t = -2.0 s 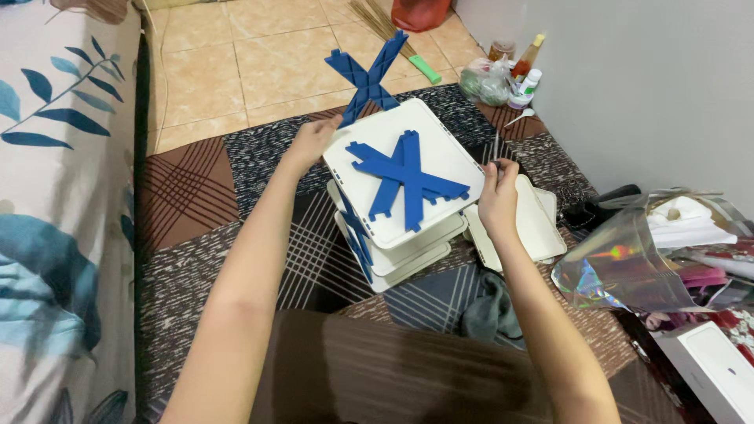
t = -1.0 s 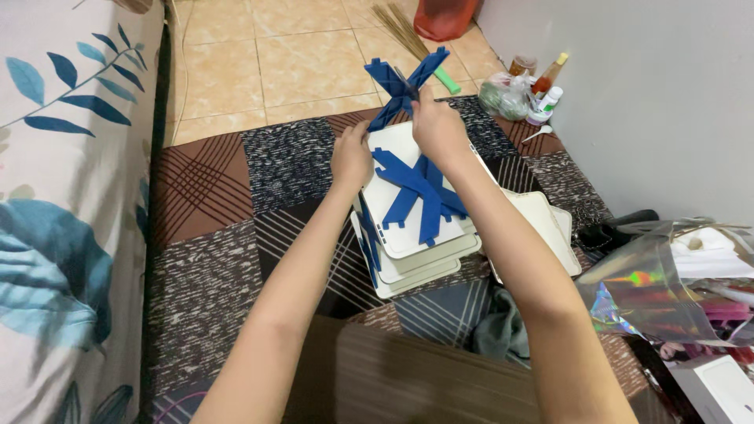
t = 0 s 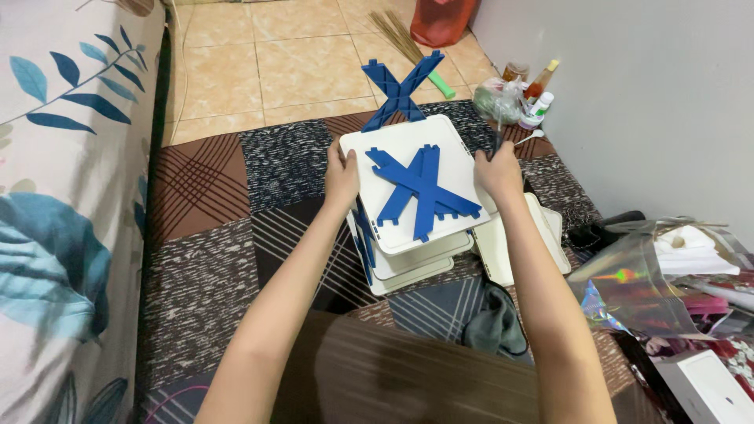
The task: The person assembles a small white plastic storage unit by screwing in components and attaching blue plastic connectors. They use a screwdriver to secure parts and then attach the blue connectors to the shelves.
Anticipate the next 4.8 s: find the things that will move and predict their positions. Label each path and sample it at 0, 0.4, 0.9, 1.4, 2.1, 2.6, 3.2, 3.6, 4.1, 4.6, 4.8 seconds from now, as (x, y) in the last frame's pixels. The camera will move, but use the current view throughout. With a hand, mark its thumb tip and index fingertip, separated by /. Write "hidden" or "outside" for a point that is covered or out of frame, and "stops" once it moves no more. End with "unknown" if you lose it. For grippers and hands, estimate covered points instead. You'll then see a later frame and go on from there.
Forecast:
white plastic shelf unit: (412, 200) (422, 208) (431, 221) (436, 225) (438, 221) (436, 215) (447, 224) (449, 218) (443, 215) stops
black-handled screwdriver: (498, 137) (513, 146) (523, 148) (571, 157) (553, 169) (551, 168) (527, 143) (530, 119) (512, 116) (504, 122) (502, 122)
blue X-shaped connector: (426, 190) (426, 190) (456, 199) (460, 143) (514, 145) (510, 144) (474, 136) (485, 106) (473, 105) (463, 112) (463, 113)
left hand: (350, 151)/(339, 138) (355, 173)/(337, 165) (437, 220)/(434, 183) (422, 165)/(421, 158) (392, 161)/(384, 161) (377, 177)/(375, 172) (387, 209)/(352, 181) (434, 165)/(442, 148) (431, 132)/(431, 127) (426, 133)/(424, 129) (425, 134)/(424, 129)
right hand: (478, 154)/(499, 154) (485, 168)/(508, 166) (499, 168)/(522, 169) (548, 169)/(556, 170) (524, 174)/(540, 173) (517, 173)/(532, 173) (496, 160)/(513, 159) (499, 139)/(520, 136) (489, 134)/(502, 130) (483, 132)/(495, 125) (481, 132)/(494, 129)

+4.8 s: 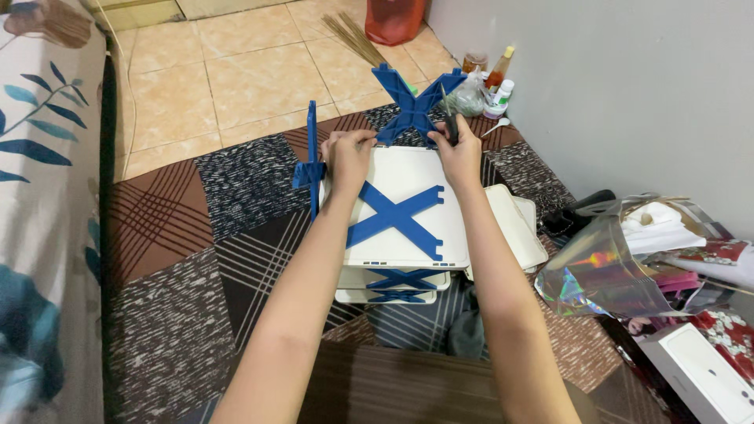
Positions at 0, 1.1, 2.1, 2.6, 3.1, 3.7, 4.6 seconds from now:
black-handled screwdriver: (450, 121) (426, 105) (433, 87) (458, 149) (449, 125) (433, 129) (395, 132)
left hand: (374, 140)/(373, 135) (376, 136)/(377, 130) (379, 141)/(380, 132) (388, 145)/(376, 135) (393, 149)/(376, 140) (392, 154)/(377, 140) (359, 157)/(358, 142)
right hand: (431, 133)/(443, 129) (427, 121)/(438, 117) (432, 104)/(437, 109) (459, 154)/(460, 145) (453, 142)/(447, 138) (439, 136)/(441, 139) (402, 140)/(396, 138)

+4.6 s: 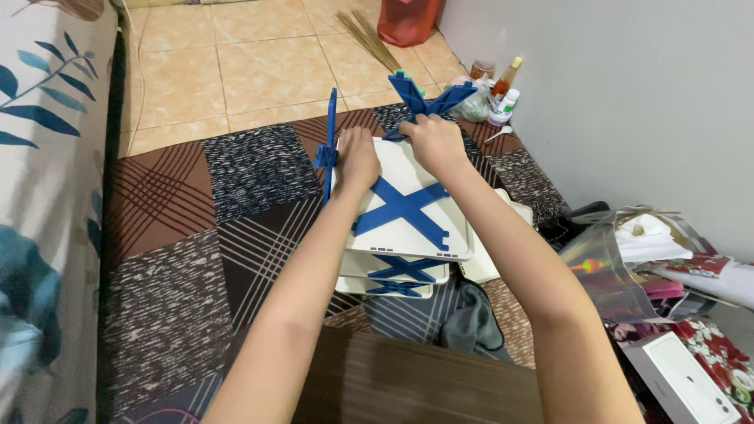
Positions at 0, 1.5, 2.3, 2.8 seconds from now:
black-handled screwdriver: (406, 127) hidden (469, 131) (476, 143)
left hand: (368, 151)/(368, 136) (374, 148)/(376, 134) (391, 133)/(389, 121) (411, 130)/(404, 129)
right hand: (413, 136)/(407, 134) (400, 126)/(400, 127) (457, 130)/(470, 132) (465, 155)/(472, 152)

